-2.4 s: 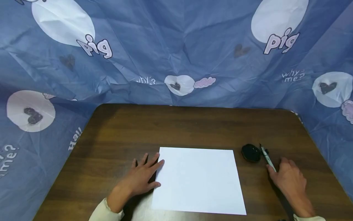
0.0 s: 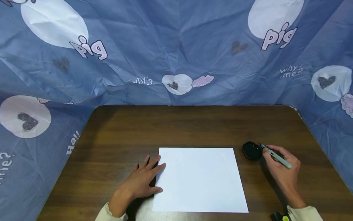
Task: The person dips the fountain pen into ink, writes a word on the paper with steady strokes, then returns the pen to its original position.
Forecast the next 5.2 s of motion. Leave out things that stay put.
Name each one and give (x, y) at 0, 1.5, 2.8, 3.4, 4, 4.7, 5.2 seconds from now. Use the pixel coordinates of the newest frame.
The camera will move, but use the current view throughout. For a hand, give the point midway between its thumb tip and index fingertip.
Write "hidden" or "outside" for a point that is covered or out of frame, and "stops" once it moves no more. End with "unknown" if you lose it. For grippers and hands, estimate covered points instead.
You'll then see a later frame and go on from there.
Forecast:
mint green fountain pen: (276, 156) (273, 155) (265, 157) (268, 154) (250, 151) (217, 153) (197, 159)
right hand: (260, 146) (258, 145) (250, 153) (251, 148) (234, 145) (203, 150) (186, 156)

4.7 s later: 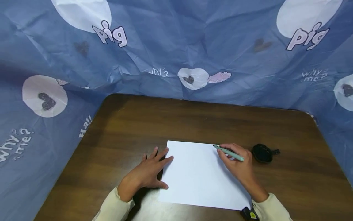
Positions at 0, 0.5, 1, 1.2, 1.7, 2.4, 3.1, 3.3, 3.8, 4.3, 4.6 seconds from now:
mint green fountain pen: (228, 152) (207, 156) (198, 158) (197, 158) (197, 158) (207, 159) (221, 161) (229, 162) (242, 164) (233, 157) (219, 152)
right hand: (214, 148) (196, 152) (188, 156) (187, 155) (187, 155) (196, 156) (209, 158) (215, 158) (227, 160) (220, 153) (208, 149)

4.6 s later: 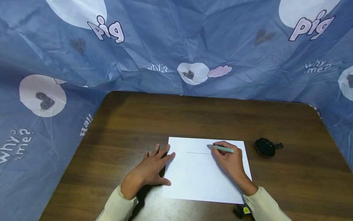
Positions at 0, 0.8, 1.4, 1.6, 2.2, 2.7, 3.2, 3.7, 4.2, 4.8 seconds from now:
mint green fountain pen: (221, 148) (219, 150) (211, 165) (205, 172) (204, 174) (217, 160) (215, 161) (216, 162) (224, 171) (240, 182)
right hand: (209, 145) (207, 146) (199, 161) (193, 168) (191, 167) (205, 155) (204, 154) (205, 155) (212, 163) (225, 174)

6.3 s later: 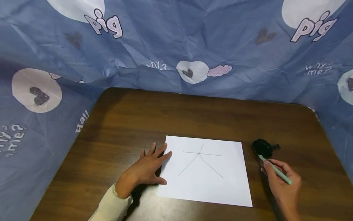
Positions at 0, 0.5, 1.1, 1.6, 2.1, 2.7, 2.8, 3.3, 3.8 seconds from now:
mint green fountain pen: (275, 169) (292, 154) (286, 155) (284, 157) (285, 158) (281, 158) (280, 158) (276, 154) (277, 155)
right hand: (260, 157) (281, 148) (277, 150) (275, 152) (276, 152) (274, 155) (273, 154) (270, 156) (271, 156)

